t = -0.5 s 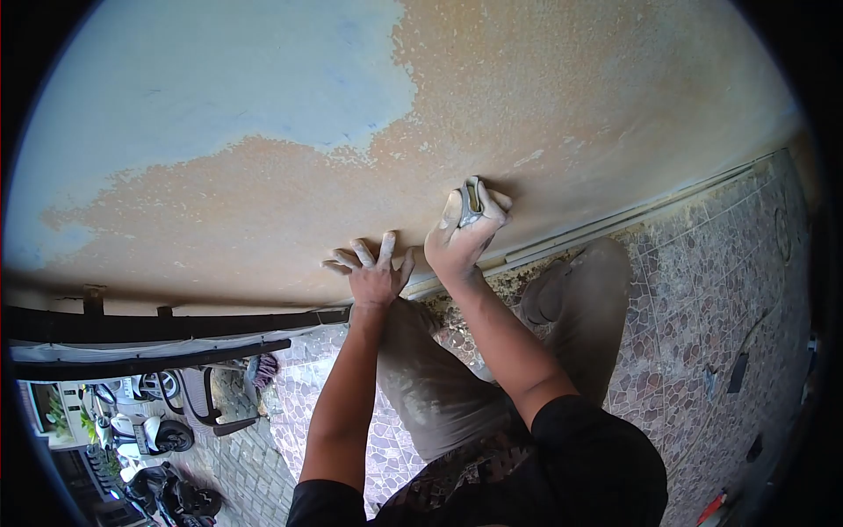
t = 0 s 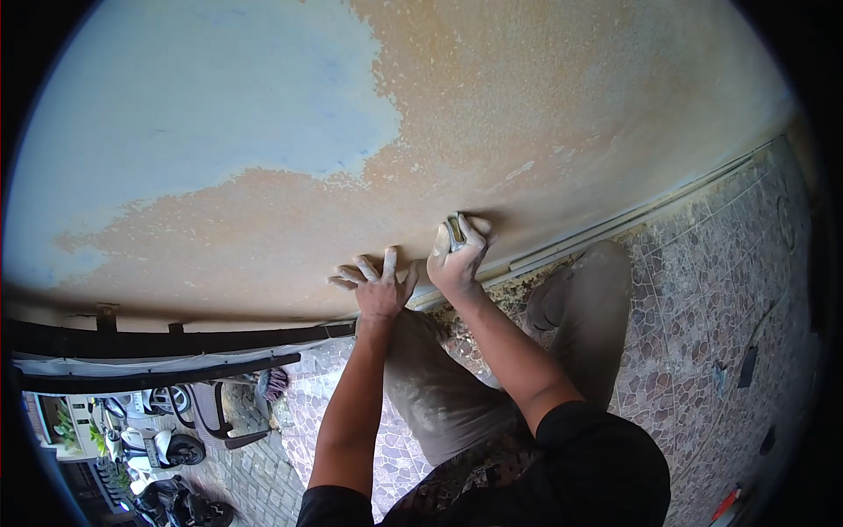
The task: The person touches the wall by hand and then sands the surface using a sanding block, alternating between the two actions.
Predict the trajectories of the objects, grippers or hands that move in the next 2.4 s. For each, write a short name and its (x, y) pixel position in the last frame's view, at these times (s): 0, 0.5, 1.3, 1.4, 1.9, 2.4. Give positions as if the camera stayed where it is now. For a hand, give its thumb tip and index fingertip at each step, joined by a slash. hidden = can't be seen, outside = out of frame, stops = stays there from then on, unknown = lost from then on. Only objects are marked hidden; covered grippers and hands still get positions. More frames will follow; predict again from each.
gray sanding block: (456, 231) (449, 251) (450, 245) (450, 245) (452, 228) (453, 224)
right hand: (444, 224)/(459, 218) (440, 241)/(450, 234) (442, 237)/(452, 230) (444, 236)/(453, 226) (439, 230)/(454, 222) (440, 222)/(456, 215)

